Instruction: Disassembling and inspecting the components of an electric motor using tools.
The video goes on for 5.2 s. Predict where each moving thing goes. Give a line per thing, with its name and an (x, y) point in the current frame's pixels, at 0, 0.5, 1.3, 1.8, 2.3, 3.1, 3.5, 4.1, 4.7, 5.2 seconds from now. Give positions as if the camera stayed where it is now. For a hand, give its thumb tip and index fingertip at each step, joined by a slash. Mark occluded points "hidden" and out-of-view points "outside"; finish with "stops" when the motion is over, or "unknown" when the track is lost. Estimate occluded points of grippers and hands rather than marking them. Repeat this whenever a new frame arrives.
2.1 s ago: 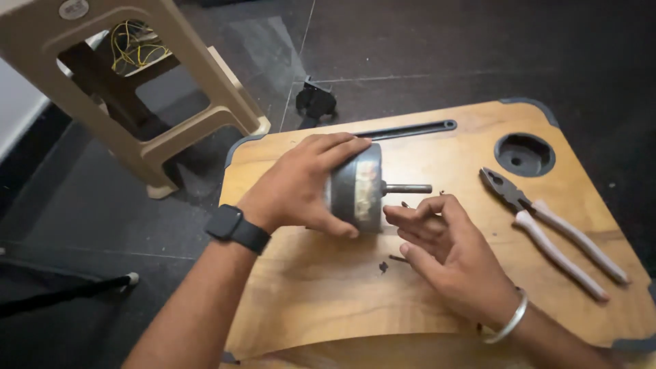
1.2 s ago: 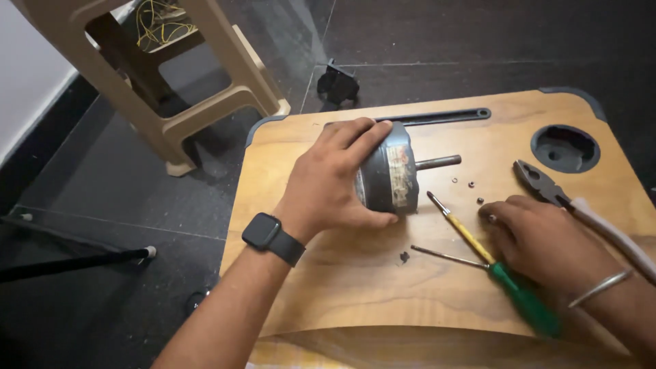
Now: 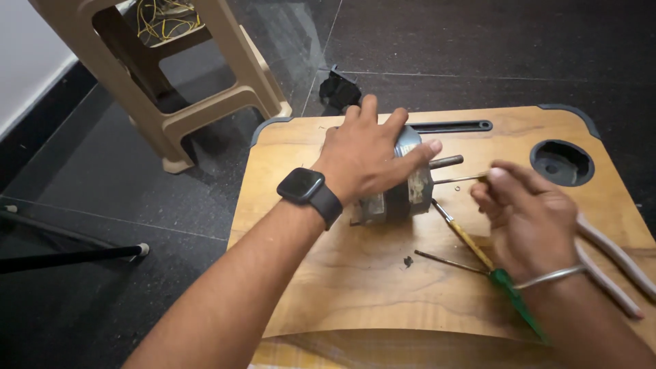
pliers with pale pink handles: (581, 234) (581, 234) (581, 234) (581, 234) (581, 234) (581, 234) (581, 234) (581, 234) (572, 229) (569, 227)
long thin metal bolt: (461, 179) (454, 178) (454, 180) (454, 182) (451, 182) (445, 180) (449, 181) (449, 185) (447, 182) (446, 178)
left hand: (438, 154)/(402, 119) (429, 151)/(400, 126) (430, 145)/(397, 135) (433, 144)/(395, 128) (432, 144)/(394, 126) (431, 144)/(393, 127) (431, 147)/(397, 130) (432, 148)/(398, 129) (428, 147)/(394, 130) (429, 145)/(393, 124)
right hand: (497, 172)/(493, 165) (481, 171)/(486, 164) (488, 171)/(494, 169) (485, 176)/(494, 177) (490, 175)/(496, 176) (477, 171)/(481, 173) (479, 171)/(480, 176) (477, 178)/(470, 168) (467, 171)/(467, 184) (560, 269)/(601, 249)

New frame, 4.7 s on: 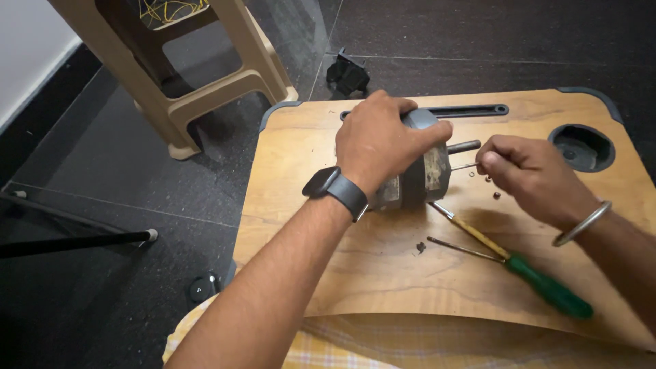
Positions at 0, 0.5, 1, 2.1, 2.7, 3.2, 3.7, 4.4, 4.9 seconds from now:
grey electric motor: (412, 168) (410, 164) (416, 166) (415, 164) (415, 163) (416, 164) (416, 163) (411, 157) (408, 154)
pliers with pale pink handles: (589, 213) (588, 216) (564, 223) (560, 221) (543, 220) (510, 232) (507, 228) (584, 220) hidden
left hand: (448, 131)/(410, 113) (449, 129)/(410, 107) (453, 129)/(412, 111) (448, 127)/(409, 107) (448, 125)/(408, 106) (450, 126)/(410, 108) (447, 123)/(405, 106) (416, 222)/(370, 116) (416, 215)/(354, 114)
right hand: (483, 157)/(483, 171) (573, 260)/(615, 240) (564, 257)/(543, 250) (563, 252)/(532, 254) (562, 243)/(529, 237) (526, 260)/(508, 261) (530, 252)/(511, 245) (595, 251)/(597, 213) (476, 135)/(466, 144)

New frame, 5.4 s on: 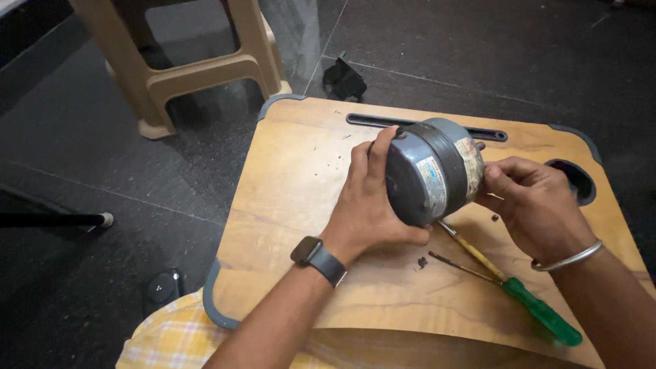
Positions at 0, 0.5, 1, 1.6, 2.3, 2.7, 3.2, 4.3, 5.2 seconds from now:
pliers with pale pink handles: hidden hidden hidden hidden hidden (560, 253) (513, 247) (465, 249) (550, 255)
left hand: (425, 234)/(391, 124) (422, 234)/(398, 126) (423, 235)/(395, 124) (427, 234)/(393, 125) (428, 231)/(391, 122) (418, 232)/(390, 120) (420, 231)/(391, 122) (433, 231)/(374, 126) (430, 229)/(379, 127)
right hand: (490, 166)/(479, 172) (496, 166)/(480, 177) (502, 169)/(490, 170) (501, 170)/(494, 166) (504, 178)/(496, 183) (552, 278)/(599, 242) (544, 249)/(518, 267) (454, 291)/(458, 231) (538, 309)/(556, 255)

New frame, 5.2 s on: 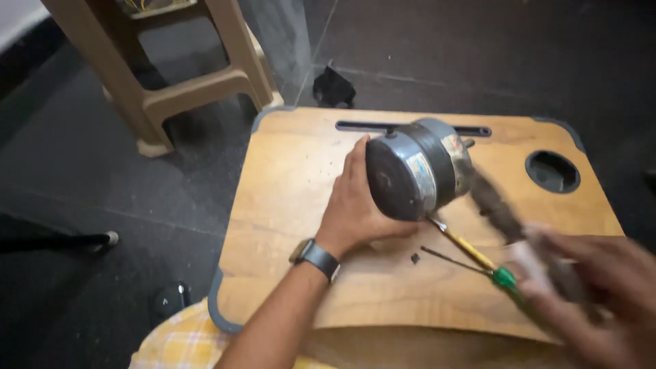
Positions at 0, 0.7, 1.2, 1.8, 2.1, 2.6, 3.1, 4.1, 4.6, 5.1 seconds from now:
grey electric motor: (418, 169) (419, 173) (423, 179) (425, 185) (415, 185) (409, 180) (409, 183) stops
pliers with pale pink handles: (528, 247) (567, 251) (577, 235) stops
long thin metal bolt: (456, 261) (456, 261) (456, 261) (456, 261) (456, 261) (456, 261) (453, 261) (472, 178) (457, 175) (461, 178)
left hand: (417, 229)/(363, 136) (392, 222)/(376, 139) (438, 184)/(373, 137) (449, 198)/(411, 137) (435, 214)/(397, 148) (448, 208)/(392, 154) (443, 227)/(392, 176) (438, 227)/(389, 178) (431, 228)/(385, 181) (437, 232)/(386, 183)
right hand: (522, 299)/(535, 247) (533, 252)/(539, 219) (474, 214)/(475, 175) (529, 237)/(529, 224) (549, 245)/(554, 233) (504, 244)/(508, 237) (470, 292)/(468, 271) (504, 184)/(505, 177) (468, 172)/(465, 169) (471, 163)/(468, 164)

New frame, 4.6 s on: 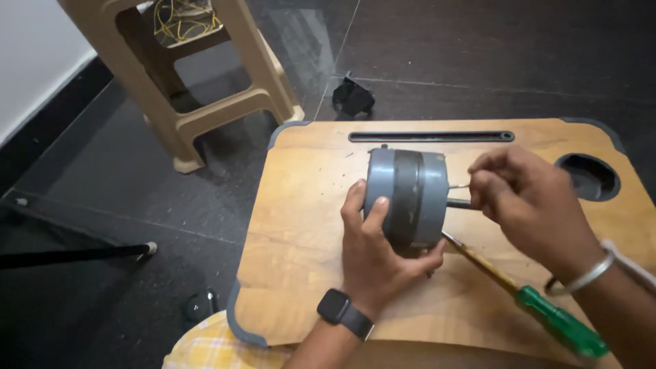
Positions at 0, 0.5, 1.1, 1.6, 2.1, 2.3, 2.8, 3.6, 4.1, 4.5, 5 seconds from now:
long thin metal bolt: (462, 187) (466, 189) (478, 192) (468, 189) (468, 187) (467, 186) (468, 187) (457, 187) (456, 181) (470, 178) (470, 178)
left hand: (437, 243)/(381, 199) (444, 247)/(382, 201) (446, 250)/(371, 193) (438, 243)/(360, 182) (436, 240)/(360, 172) stops
right hand: (474, 182)/(471, 179) (478, 172)/(476, 173) (472, 191)/(470, 188) (472, 185)/(473, 191) (472, 181)/(476, 190) (468, 184)/(474, 189) (471, 184)/(477, 189) (471, 177)/(467, 185) (464, 166)/(461, 165) (504, 178)/(521, 157) (591, 284)/(623, 266)

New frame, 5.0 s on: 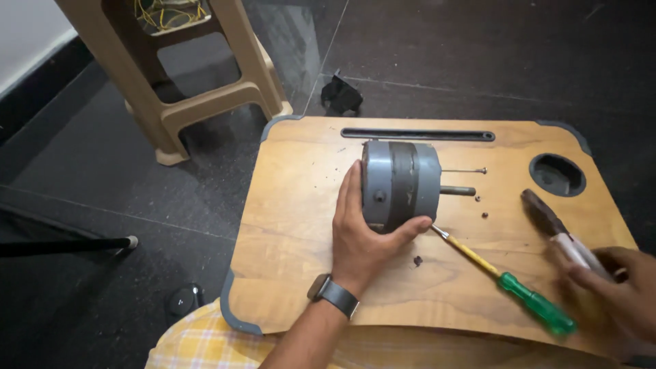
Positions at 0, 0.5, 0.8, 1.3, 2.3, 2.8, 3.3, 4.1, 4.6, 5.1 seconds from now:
grey electric motor: (401, 187) (402, 186) (402, 184) (404, 187) (405, 182) (407, 185) (402, 185) (412, 163) (396, 157) (393, 150)
pliers with pale pink handles: (571, 247) (505, 237) (503, 230) (517, 227) (482, 229) (500, 224) (560, 232) (568, 230) stops
left hand: (427, 224)/(355, 162) (430, 226)/(359, 161) (430, 226)/(358, 161) (430, 224)/(355, 162) (434, 226)/(356, 163) (434, 229)/(360, 164) (427, 222)/(351, 160) (405, 186)/(384, 112) (412, 148)/(396, 96) (418, 184)/(419, 120)
right hand: (563, 274)/(590, 258) (515, 248)/(492, 252) (526, 238)/(500, 235) (520, 238)/(484, 236) (492, 247)/(478, 255) (515, 233)/(486, 230) (555, 256)/(585, 227) (502, 199)/(497, 193) (493, 201)/(491, 193) (491, 204)/(491, 196)

